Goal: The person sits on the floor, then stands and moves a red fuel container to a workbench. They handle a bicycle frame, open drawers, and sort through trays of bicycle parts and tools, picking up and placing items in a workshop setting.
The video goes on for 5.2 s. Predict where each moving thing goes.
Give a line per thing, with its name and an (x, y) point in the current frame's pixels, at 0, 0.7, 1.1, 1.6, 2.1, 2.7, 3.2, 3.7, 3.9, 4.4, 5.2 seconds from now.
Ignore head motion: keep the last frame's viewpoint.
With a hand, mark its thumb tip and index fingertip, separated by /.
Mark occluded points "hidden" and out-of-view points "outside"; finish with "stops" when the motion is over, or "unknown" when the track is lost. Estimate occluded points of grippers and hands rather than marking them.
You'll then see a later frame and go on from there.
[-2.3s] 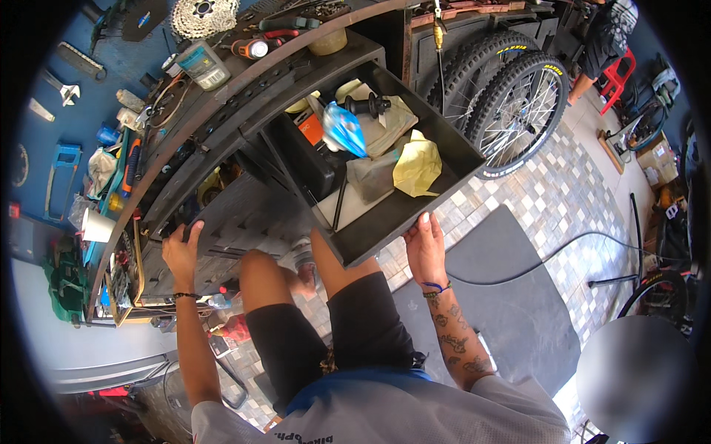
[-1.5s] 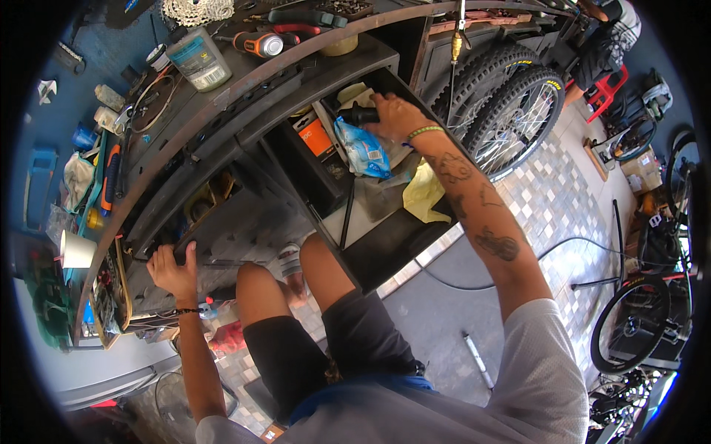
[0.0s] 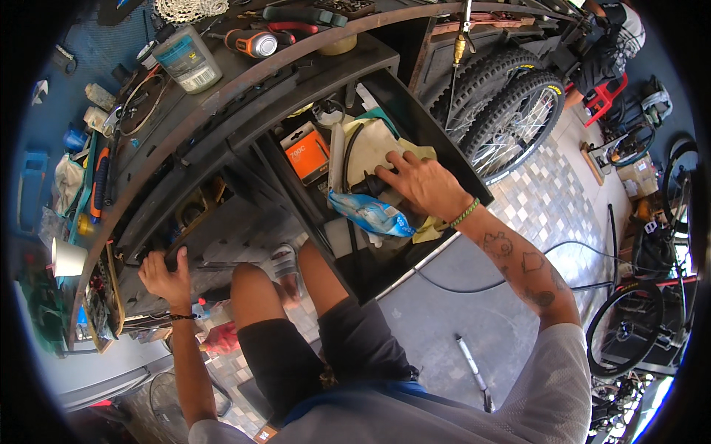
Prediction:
narrow dark plastic drawer: (372, 183) (372, 183) (372, 183) (372, 183) (372, 183) (372, 183) (372, 183) (362, 189) (355, 180) (321, 111) (317, 119)
wide dark plastic drawer: (202, 231) (202, 224) (203, 224) (201, 223) (206, 223) (205, 223) (208, 221) (198, 219) (193, 213) (197, 208) (188, 219)
black bicycle hub: (375, 183) (376, 108) (384, 163) (382, 166) (379, 171) (379, 171) (379, 171) (379, 171) (379, 171) hidden hidden
blue plastic packet: (371, 213) (371, 213) (371, 213) (359, 187) (356, 124) (356, 124) hidden hidden hidden hidden hidden
crumpled yellow paper: (429, 229) (429, 229) (429, 229) (429, 229) (415, 233) (406, 171) (383, 137) (353, 134) (353, 134) hidden hidden
cloudy grey plastic bag: (397, 216) (397, 216) (397, 216) (397, 216) (389, 229) (379, 153) (346, 123) (346, 123) (346, 123) hidden hidden
stained beige paper sheet: (378, 150) (364, 121) (372, 135) (353, 126) (353, 126) hidden hidden hidden hidden hidden hidden
left hand: (181, 246)/(165, 254) (180, 245)/(165, 252) (182, 243)/(166, 252) (182, 244)/(166, 253) (184, 240)/(168, 249) (184, 240)/(167, 249) (186, 239)/(168, 247) (186, 235)/(153, 227) (183, 227)/(146, 216) (182, 218)/(156, 207) (235, 238)/(221, 229)
right hand: (406, 191)/(386, 169) (397, 118)/(388, 90) (410, 167)/(393, 142) (383, 188)/(368, 135) (411, 238)/(414, 218) (408, 119)/(404, 118) (435, 131)/(441, 108) (396, 276)/(409, 226) (397, 253)/(411, 195) (303, 115)/(346, 75) (310, 275)/(320, 237)

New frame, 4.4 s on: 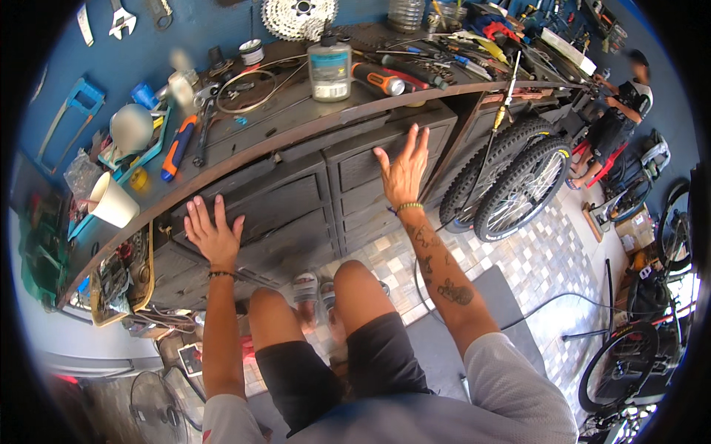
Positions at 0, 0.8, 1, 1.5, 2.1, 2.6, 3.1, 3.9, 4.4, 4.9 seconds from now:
left hand: (240, 214)/(217, 195) (282, 249)/(269, 237) (267, 250)/(254, 234) (283, 301)/(272, 286) (259, 289)/(252, 296) (255, 285)/(262, 295) (247, 284)/(251, 286) (284, 301)/(267, 296) (271, 327)/(272, 328) (77, 205)/(74, 214)
right hand: (374, 150)/(413, 125) (346, 295)/(361, 261) (338, 297)/(350, 261) (341, 298)/(355, 262) (344, 292)/(357, 258) (344, 282)/(355, 253) (337, 269)/(349, 254) (327, 300)/(332, 270) (369, 320)/(368, 313) (446, 304)/(454, 308)

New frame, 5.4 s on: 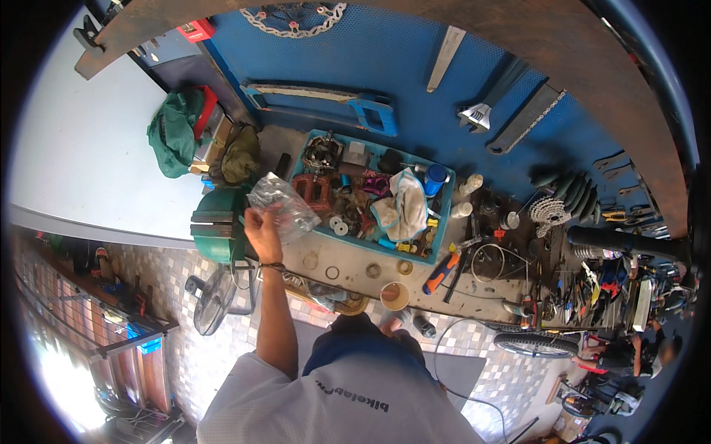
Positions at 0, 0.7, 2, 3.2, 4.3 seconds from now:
clear plastic parts bag: (283, 208) (316, 206) (316, 206) (316, 206) hidden
dirty white cloth: (402, 204) (408, 203) (359, 188) (320, 181) (320, 181)
left hand: (269, 209)/(266, 209) (402, 211)/(392, 191) (407, 188)/(400, 166) (395, 180)/(393, 174) (540, 221)/(531, 219)
right hand: (423, 379)/(426, 375) (431, 367)/(431, 365) (420, 376)/(419, 375) (427, 369)/(426, 368) (392, 383)/(391, 384)

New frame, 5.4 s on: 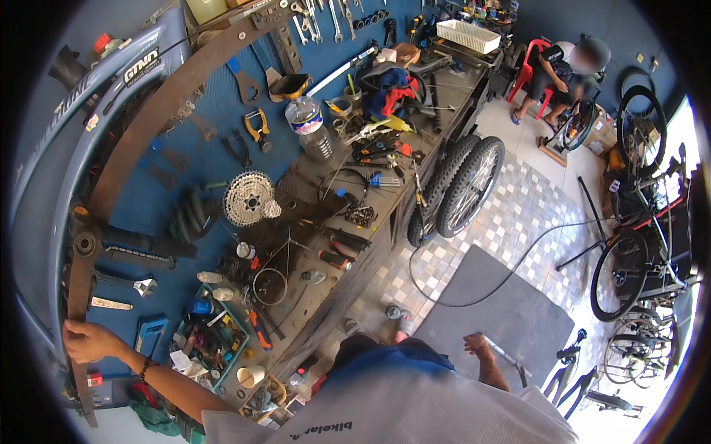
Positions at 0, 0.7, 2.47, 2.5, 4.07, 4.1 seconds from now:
knobby-tire bicycle wheel: (471, 186) (471, 186) (471, 186) (471, 186) (490, 200) (491, 200)
left hand: (66, 320)/(65, 328) (68, 319)/(66, 325) (87, 343)/(89, 339) (94, 357)/(96, 348) (489, 208)/(477, 196) (487, 207)/(478, 194)
right hand: (461, 337)/(462, 339) (455, 327)/(457, 328) (452, 340)/(454, 340) (451, 338)/(452, 339) (521, 208)/(519, 194) (519, 203)/(516, 185)

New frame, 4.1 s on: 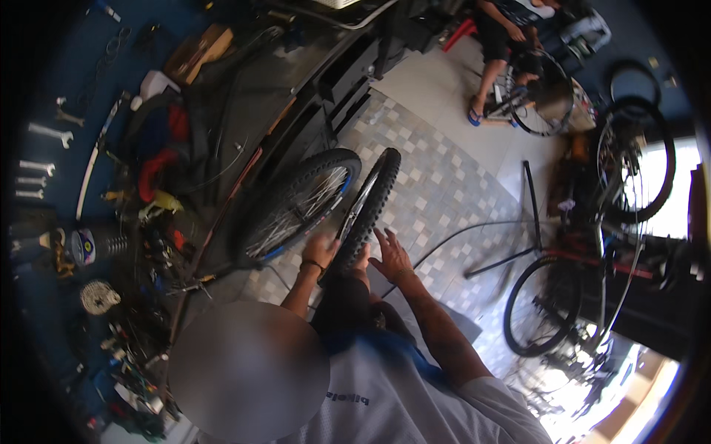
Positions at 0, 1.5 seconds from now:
knobby-tire bicycle wheel: (364, 214) (410, 139)
knobby-tire bicycle wheel: (299, 208) (359, 124)
left hand: (335, 247)/(327, 225) (342, 133)/(324, 119)
right hand: (374, 258)/(376, 231) (414, 156)/(403, 146)

